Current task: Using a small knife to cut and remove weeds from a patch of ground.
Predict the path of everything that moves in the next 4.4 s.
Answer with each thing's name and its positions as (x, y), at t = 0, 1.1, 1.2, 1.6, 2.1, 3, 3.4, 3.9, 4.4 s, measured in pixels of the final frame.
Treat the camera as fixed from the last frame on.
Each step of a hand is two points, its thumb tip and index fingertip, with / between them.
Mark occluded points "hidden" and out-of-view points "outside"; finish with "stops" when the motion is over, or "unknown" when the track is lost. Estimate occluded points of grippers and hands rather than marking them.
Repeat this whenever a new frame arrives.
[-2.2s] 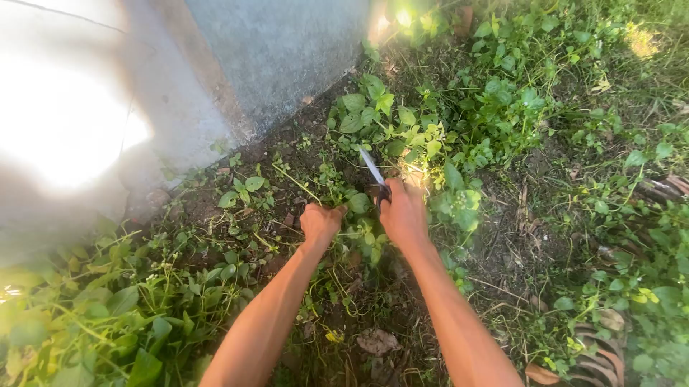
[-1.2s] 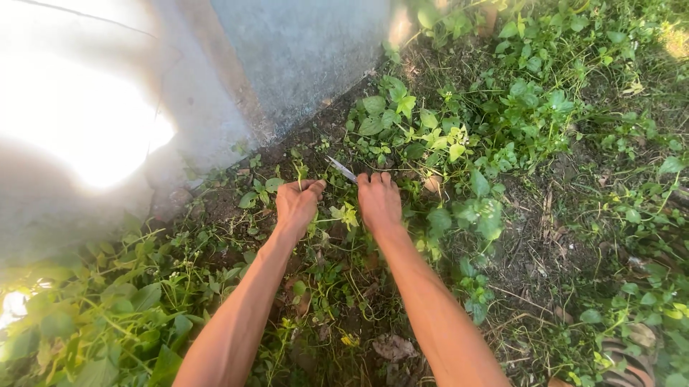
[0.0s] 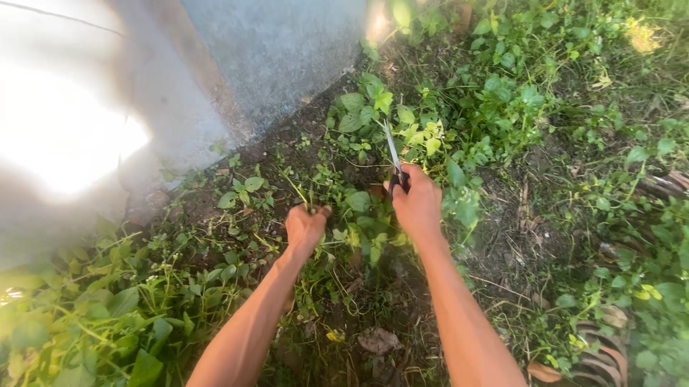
black-handled scissors: (396, 166) (365, 270) (359, 268) (344, 259) (339, 258) (430, 246) (436, 250) (434, 260) (453, 276)
bunch of broad-leaved weeds: (353, 218) (326, 208) (324, 206) (365, 210) (361, 199) (189, 121) (110, 290) hidden hidden
left hand: (323, 206)/(318, 212) (309, 219)/(305, 203) (309, 215)/(308, 201) (310, 232)/(312, 225) (308, 234)/(313, 224) (133, 242)/(137, 212) (70, 323)/(65, 344) (231, 268)/(241, 261) (326, 247)/(324, 239)
right hand: (392, 183)/(403, 169) (391, 295)/(379, 274) (383, 289)/(372, 274) (369, 278)/(353, 252) (367, 274)/(353, 255) (429, 262)/(434, 252) (428, 273)/(439, 262) (429, 278)/(442, 267) (451, 296)/(456, 286)

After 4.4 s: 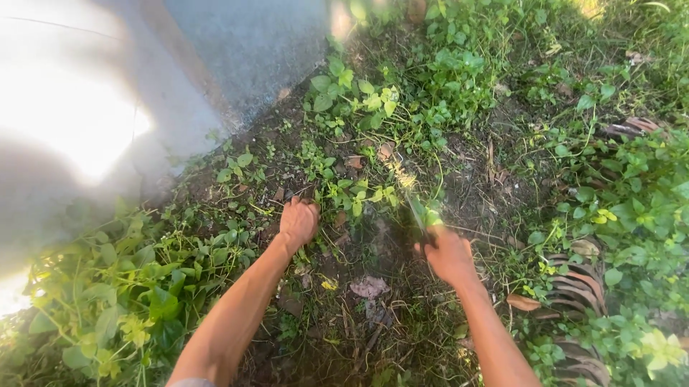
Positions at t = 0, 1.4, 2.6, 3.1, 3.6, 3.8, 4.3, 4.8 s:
black-handled scissors: (421, 228) (273, 215) (330, 201) (361, 205) (348, 250) (312, 283) (275, 287) (281, 284)
small thin weed sprig: (301, 201) (230, 152) (82, 190) hidden hidden hidden hidden hidden
short weed stem: hidden hidden hidden hidden (275, 253) (259, 254) (249, 255) (244, 251)
left hand: (310, 219)/(308, 213) (240, 154)/(241, 165) (68, 207)/(67, 213) (269, 251)/(258, 255) (269, 258)/(270, 258) (260, 253)/(251, 251) (252, 255)/(251, 253) (245, 253)/(242, 250)
right hand: (420, 244)/(425, 237) (288, 233)/(288, 218) (326, 215)/(336, 205) (357, 222)/(367, 211) (353, 271)/(358, 262) (327, 299)/(324, 295) (300, 299)/(293, 288) (302, 289)/(299, 286)

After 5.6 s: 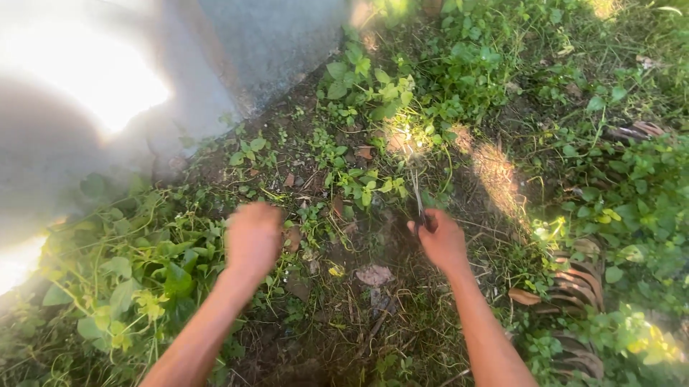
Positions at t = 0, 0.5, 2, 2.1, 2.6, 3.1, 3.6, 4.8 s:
black-handled scissors: (420, 209) (423, 240) (350, 210) (372, 202) (404, 218) (381, 223) (334, 228) (422, 200)
thin bare weed stalk: hidden hidden hidden hidden (337, 235) (318, 201) (315, 205) hidden
left hand: (267, 221)/(271, 220) (330, 230)/(336, 225) (311, 180)/(316, 175) (310, 190)/(321, 185) (335, 255)/(336, 253) (319, 199)/(314, 196) (318, 204)/(313, 202) (144, 242)/(115, 251)
right hand: (413, 224)/(426, 216) (417, 257)/(430, 248) (361, 230)/(353, 223) (375, 221)/(371, 214) (401, 234)/(410, 225) (389, 242)/(386, 234) (354, 251)/(351, 231) (418, 218)/(428, 210)

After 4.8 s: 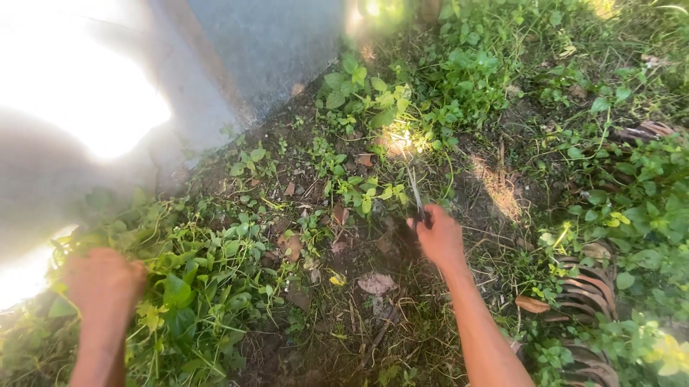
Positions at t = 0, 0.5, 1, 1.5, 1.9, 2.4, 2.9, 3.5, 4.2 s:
black-handled scissors: (418, 202) (436, 214) (430, 222) (373, 189) (328, 151) (317, 146) (335, 136) (433, 167) (483, 206)
yellow-green leafy weed: (372, 193) (378, 185) (372, 137) (269, 90) (262, 82) (273, 81) (265, 68) (174, 147) (165, 223)
left hand: (133, 262)/(103, 273) (351, 209)/(359, 188) (345, 169)/(346, 172) (279, 112)/(281, 118) (276, 100)/(276, 117) (285, 102)/(289, 113) (276, 92)/(281, 101) (172, 170)/(165, 188) (203, 214)/(183, 210)
right hand: (413, 221)/(424, 211) (428, 230)/(439, 224) (429, 241)/(436, 232) (376, 209)/(383, 197) (337, 168)/(341, 150) (326, 155)/(328, 142) (343, 153)/(343, 145) (426, 182)/(439, 174) (475, 222)/(491, 216)

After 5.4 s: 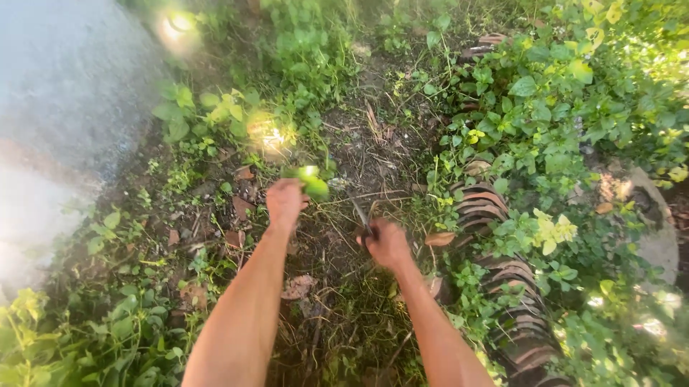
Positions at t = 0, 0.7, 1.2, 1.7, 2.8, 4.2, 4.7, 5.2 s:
black-handled scissors: (364, 220) (346, 202) (301, 149) (293, 137) (357, 176) (274, 200) (275, 203) (271, 197)
green weed with long stem: (310, 184) (289, 190) (245, 158) (255, 156) (280, 191) (181, 171) (184, 173) (193, 172)
left hand: (289, 178)/(304, 176) (284, 209)/(272, 217) (236, 164)/(237, 178) (260, 167)/(261, 182) (306, 213)/(302, 204) (236, 182)/(221, 210) (239, 187)/(222, 212) (241, 191)/(226, 214)
right hand: (365, 239)/(372, 232) (350, 222)/(355, 208) (312, 163)/(315, 156) (301, 147)/(305, 138) (355, 191)/(365, 177) (297, 210)/(291, 199) (294, 219)/(287, 199) (300, 212)/(283, 192)

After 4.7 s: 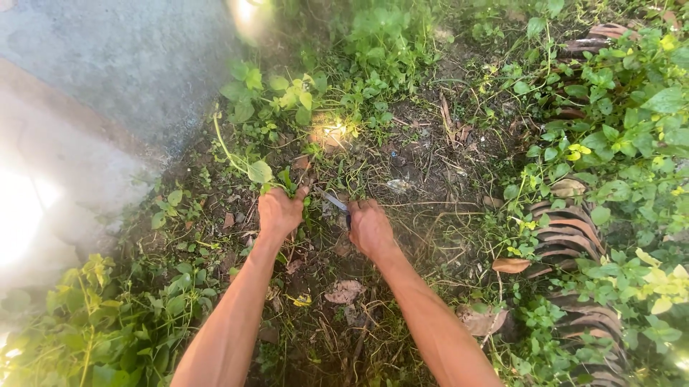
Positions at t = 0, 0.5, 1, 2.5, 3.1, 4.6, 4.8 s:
black-handled scissors: (341, 207) (338, 200) (341, 200) (425, 192) (446, 214) (338, 212) (337, 210)
green weed with long stem: (256, 171) (265, 171) (270, 172) hidden hidden hidden hidden
left hand: (307, 188)/(289, 213) (309, 193)/(292, 215) (311, 198)/(297, 211) (52, 346)/(47, 350) (336, 223)/(341, 207) (313, 168)/(310, 169) (313, 167)/(311, 170)
right hand: (359, 226)/(354, 204) (367, 220)/(350, 196) (363, 215)/(355, 198) (419, 213)/(435, 202) (441, 234)/(453, 223) (356, 231)/(356, 218) (353, 223)/(351, 213)

